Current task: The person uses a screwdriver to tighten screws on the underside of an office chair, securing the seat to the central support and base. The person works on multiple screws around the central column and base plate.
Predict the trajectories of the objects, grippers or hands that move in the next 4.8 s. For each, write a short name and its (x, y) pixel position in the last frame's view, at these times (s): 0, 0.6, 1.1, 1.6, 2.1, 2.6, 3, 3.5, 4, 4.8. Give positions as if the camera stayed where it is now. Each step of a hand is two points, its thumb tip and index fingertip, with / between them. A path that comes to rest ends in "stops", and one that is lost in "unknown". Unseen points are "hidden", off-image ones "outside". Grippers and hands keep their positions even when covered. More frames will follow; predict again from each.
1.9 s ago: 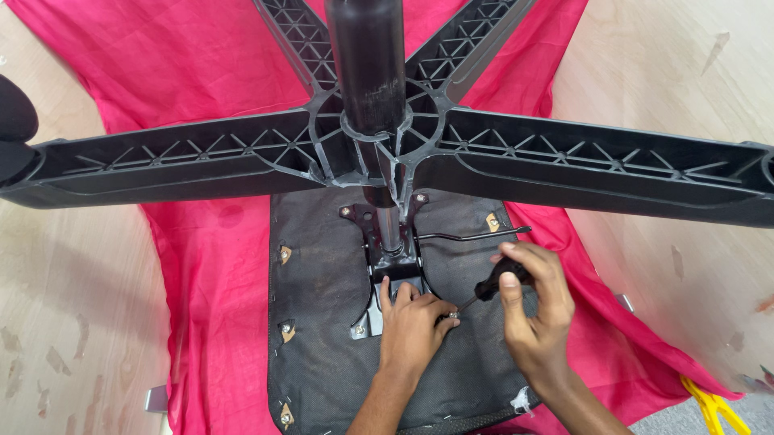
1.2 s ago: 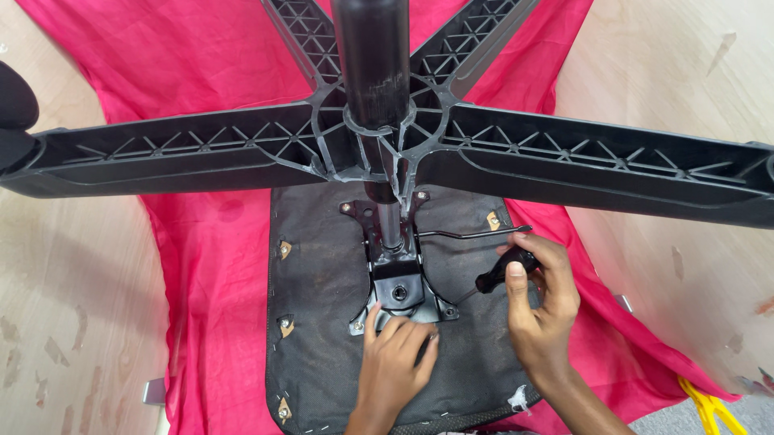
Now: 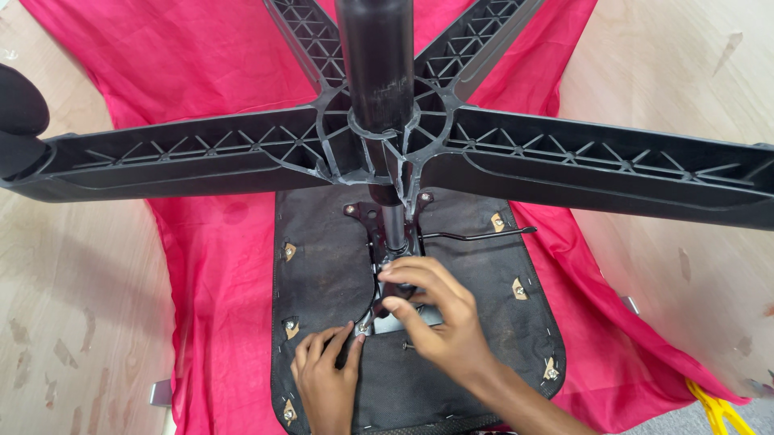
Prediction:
black-handled screwdriver: (388, 291) (377, 293) (368, 306) (349, 316) (349, 314) (345, 306) (347, 302) (352, 298) (350, 293) (354, 283)
right hand: (390, 303)/(388, 277) (368, 305)/(364, 280) (355, 321)/(349, 296) (337, 326)/(327, 300) (346, 326)/(328, 312) (336, 332)/(320, 314) (342, 311)/(327, 284) (345, 312)/(338, 281) (343, 302)/(331, 281) (343, 295)/(346, 272)

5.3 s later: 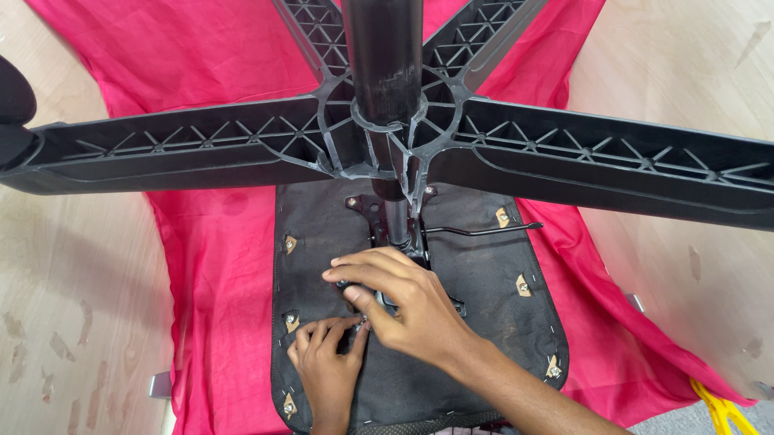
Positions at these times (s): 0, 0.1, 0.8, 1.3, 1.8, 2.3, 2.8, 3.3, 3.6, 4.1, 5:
right hand: (346, 293)/(330, 276) (338, 312)/(331, 288) (341, 302)/(326, 286) (339, 314)/(330, 287) (349, 293)/(334, 274) (345, 297)/(332, 274) (337, 300)/(323, 277) (344, 300)/(332, 275) (338, 304)/(326, 281) (347, 296)/(335, 258) (341, 298)/(327, 271)

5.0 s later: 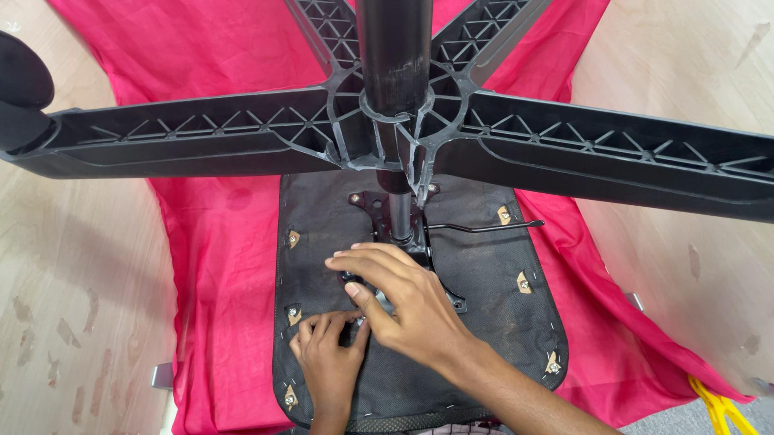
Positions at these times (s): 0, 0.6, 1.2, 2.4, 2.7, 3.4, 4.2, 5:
right hand: (347, 289)/(333, 262) (347, 291)/(337, 272) (338, 304)/(344, 280) (344, 300)/(345, 275) (343, 298)/(342, 271) (351, 280)/(341, 252) (350, 286)/(340, 251) (345, 289)/(340, 260)

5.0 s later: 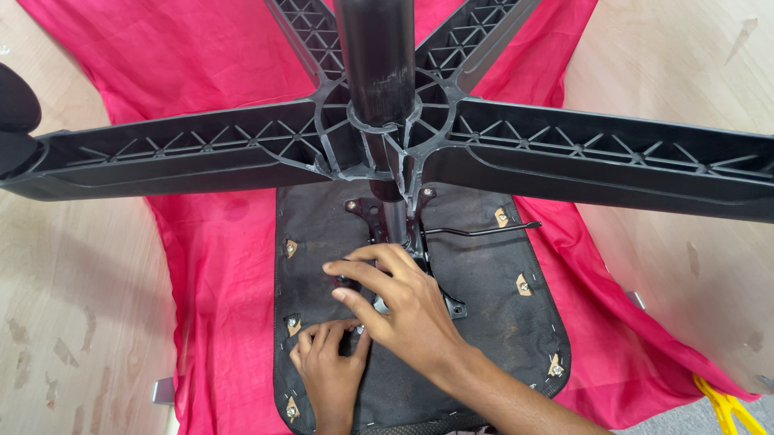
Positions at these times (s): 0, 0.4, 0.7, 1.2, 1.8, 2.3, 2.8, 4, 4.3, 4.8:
right hand: (340, 297)/(335, 268) (336, 300)/(338, 277) (339, 304)/(341, 273) (341, 299)/(346, 272) (339, 298)/(338, 269) (333, 299)/(333, 280) (337, 296)/(325, 266) (343, 296)/(333, 267) (341, 296)/(335, 256) (347, 291)/(339, 253)

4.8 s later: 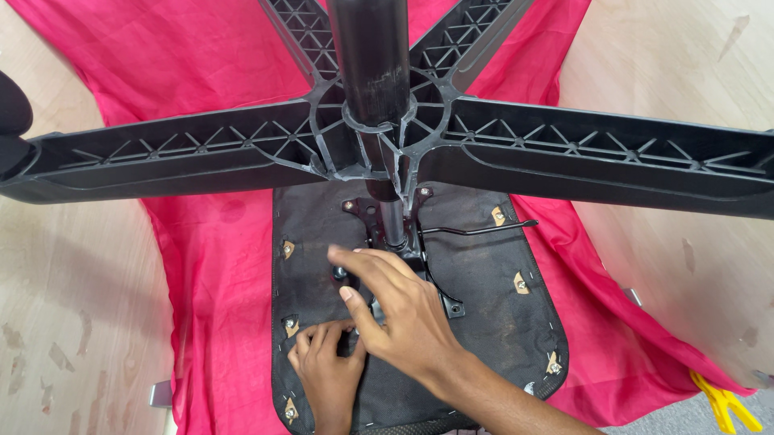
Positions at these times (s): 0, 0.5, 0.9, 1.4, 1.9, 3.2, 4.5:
right hand: (342, 292)/(334, 254) (334, 311)/(339, 273) (332, 305)/(340, 270) (336, 296)/(344, 273) (341, 297)/(336, 255) (340, 292)/(339, 261) (333, 311)/(335, 272)

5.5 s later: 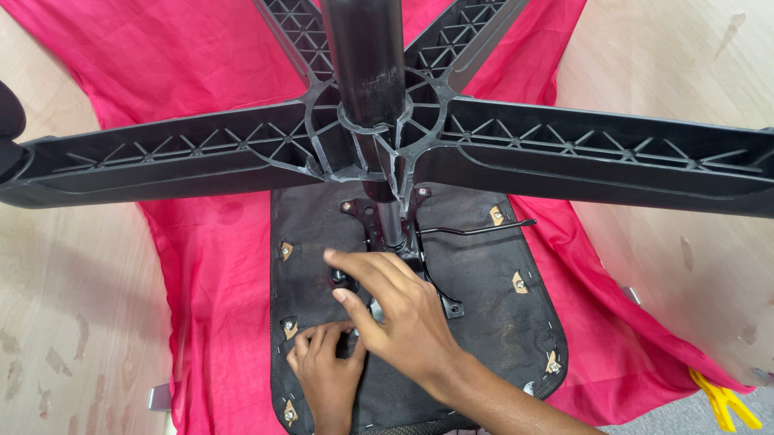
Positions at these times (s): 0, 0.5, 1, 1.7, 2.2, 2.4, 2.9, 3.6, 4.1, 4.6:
right hand: (338, 295)/(331, 262) (338, 293)/(333, 257) (331, 302)/(329, 270) (342, 289)/(326, 258) (342, 296)/(330, 276) (337, 302)/(336, 281) (341, 297)/(334, 257) (336, 297)/(327, 264) (337, 296)/(326, 267) (336, 310)/(338, 274)

